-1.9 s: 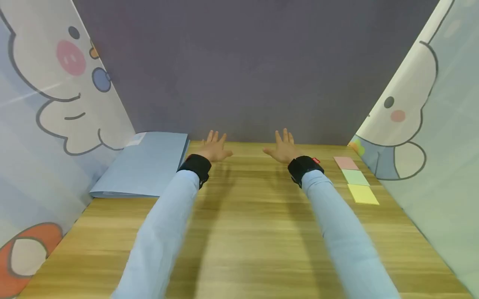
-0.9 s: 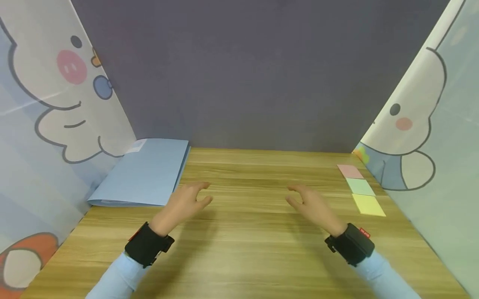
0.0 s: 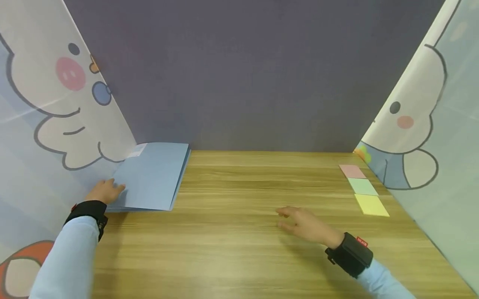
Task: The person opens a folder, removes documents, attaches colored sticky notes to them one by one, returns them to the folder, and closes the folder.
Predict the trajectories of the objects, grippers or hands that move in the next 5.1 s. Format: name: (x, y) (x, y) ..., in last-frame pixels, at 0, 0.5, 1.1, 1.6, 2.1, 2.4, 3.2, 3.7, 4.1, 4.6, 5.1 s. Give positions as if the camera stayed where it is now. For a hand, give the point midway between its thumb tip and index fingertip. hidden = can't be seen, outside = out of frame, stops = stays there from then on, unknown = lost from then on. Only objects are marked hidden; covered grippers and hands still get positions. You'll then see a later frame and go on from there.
light blue folder: (150, 176) (151, 177) (171, 179) (184, 184) (185, 185) (185, 185) (198, 187) (222, 192) (238, 200) (241, 203) (242, 198)
left hand: (111, 187) (112, 192) (137, 192) (151, 200) (155, 191) (155, 185) (168, 188) (195, 195) (210, 202) (214, 204) (234, 225)
right hand: (278, 222) (275, 227) (273, 230) (265, 230) (226, 209) (197, 213) (213, 219) (246, 228) (264, 237) (270, 241) (273, 228)

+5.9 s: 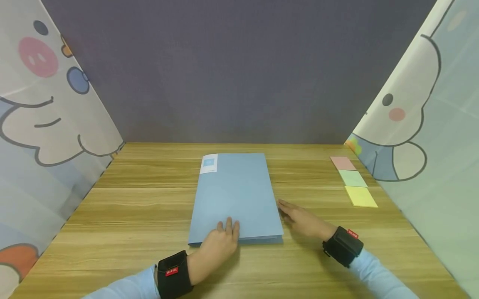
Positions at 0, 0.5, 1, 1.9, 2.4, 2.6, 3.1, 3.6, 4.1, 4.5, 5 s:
light blue folder: (235, 197) (235, 195) (234, 194) (192, 199) (189, 200) (190, 201) (191, 202) (191, 202) (190, 200) (189, 205) (188, 206)
left hand: (233, 235) (233, 232) (230, 230) (156, 211) (144, 228) (143, 233) (145, 237) (151, 230) (189, 199) (206, 197) (205, 198)
right hand: (282, 215) (262, 223) unknown

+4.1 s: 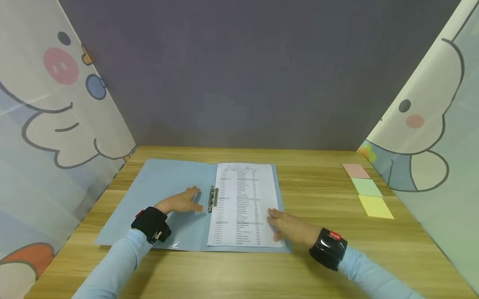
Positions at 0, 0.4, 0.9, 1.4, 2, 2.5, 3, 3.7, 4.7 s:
light blue folder: (198, 203) (197, 208) (197, 210) (198, 213) (198, 214) (198, 214) (198, 214) (197, 213) (198, 206)
left hand: (198, 202) (214, 200) (214, 202) (215, 204) (215, 205) unknown
right hand: (271, 235) (271, 234) (271, 234) (270, 206) (275, 193) (266, 201) stops

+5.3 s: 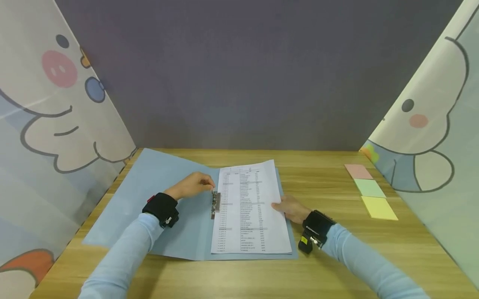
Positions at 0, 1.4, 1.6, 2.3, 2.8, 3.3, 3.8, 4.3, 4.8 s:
light blue folder: (198, 208) (200, 206) (197, 194) (199, 206) (199, 205) (198, 208) (174, 199) (171, 197) (164, 191)
stack of printed documents: (249, 208) (249, 207) (250, 207) (270, 212) (270, 216) stops
left hand: (211, 191) (214, 184) (219, 199) (222, 245) (223, 248) (216, 249) (188, 238) (198, 236) (189, 230)
right hand: (270, 206) (270, 205) (270, 206) (294, 207) (288, 215) (288, 219) (289, 220) unknown

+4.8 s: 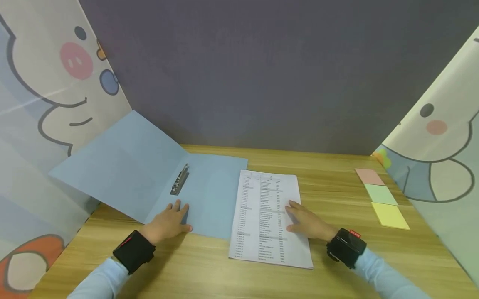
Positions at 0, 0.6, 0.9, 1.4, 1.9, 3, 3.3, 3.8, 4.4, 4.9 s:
light blue folder: (162, 179) (150, 169) (144, 165) (141, 163) stops
left hand: (185, 222) (169, 209) (162, 204) (158, 200) (176, 200) (231, 235) stops

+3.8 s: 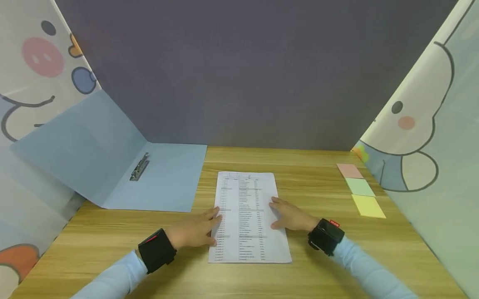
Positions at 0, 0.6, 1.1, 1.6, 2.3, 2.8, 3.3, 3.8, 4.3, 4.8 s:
yellow sticky note pad: (368, 206) (368, 206) (368, 206) (363, 204) (358, 204) (333, 198) (283, 212) (258, 223) (255, 213) (253, 201)
left hand: (217, 234) (219, 233) (220, 234) (222, 236) (220, 238) (222, 236) (238, 219) (246, 230) (243, 223) (242, 213)
right hand: (272, 218) (313, 195) (368, 203) (371, 210) (371, 199) (340, 188) (281, 200) (252, 214) (253, 197) (260, 185)

